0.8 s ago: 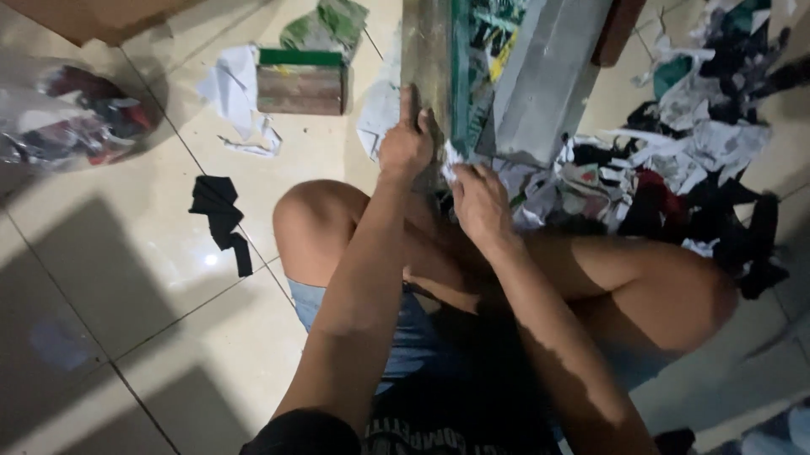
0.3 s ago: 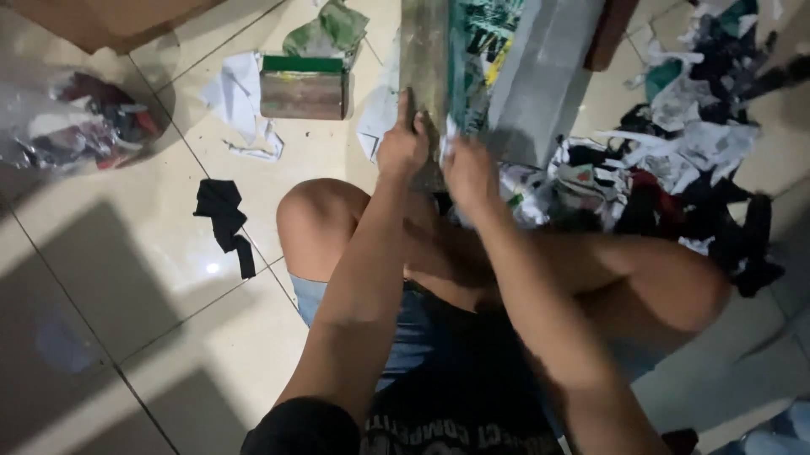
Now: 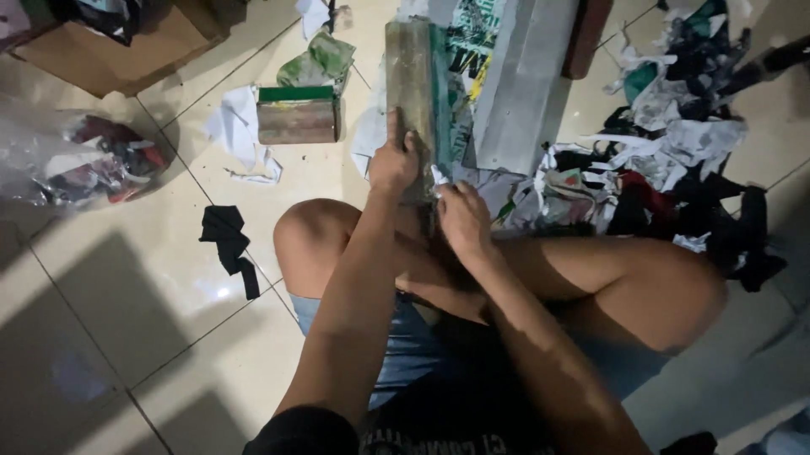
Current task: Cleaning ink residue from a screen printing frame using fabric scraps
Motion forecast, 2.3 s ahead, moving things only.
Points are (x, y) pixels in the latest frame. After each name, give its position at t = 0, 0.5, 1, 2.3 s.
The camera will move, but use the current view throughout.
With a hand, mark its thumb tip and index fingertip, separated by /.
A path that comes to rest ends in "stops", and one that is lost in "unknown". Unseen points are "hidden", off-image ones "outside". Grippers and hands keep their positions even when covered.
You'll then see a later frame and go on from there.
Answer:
small crumpled white fabric scrap: (438, 178) (438, 123) (496, 184) (482, 187)
right hand: (437, 195)/(441, 191) (438, 134)/(438, 133) (512, 190)/(506, 174) (487, 196)/(489, 178)

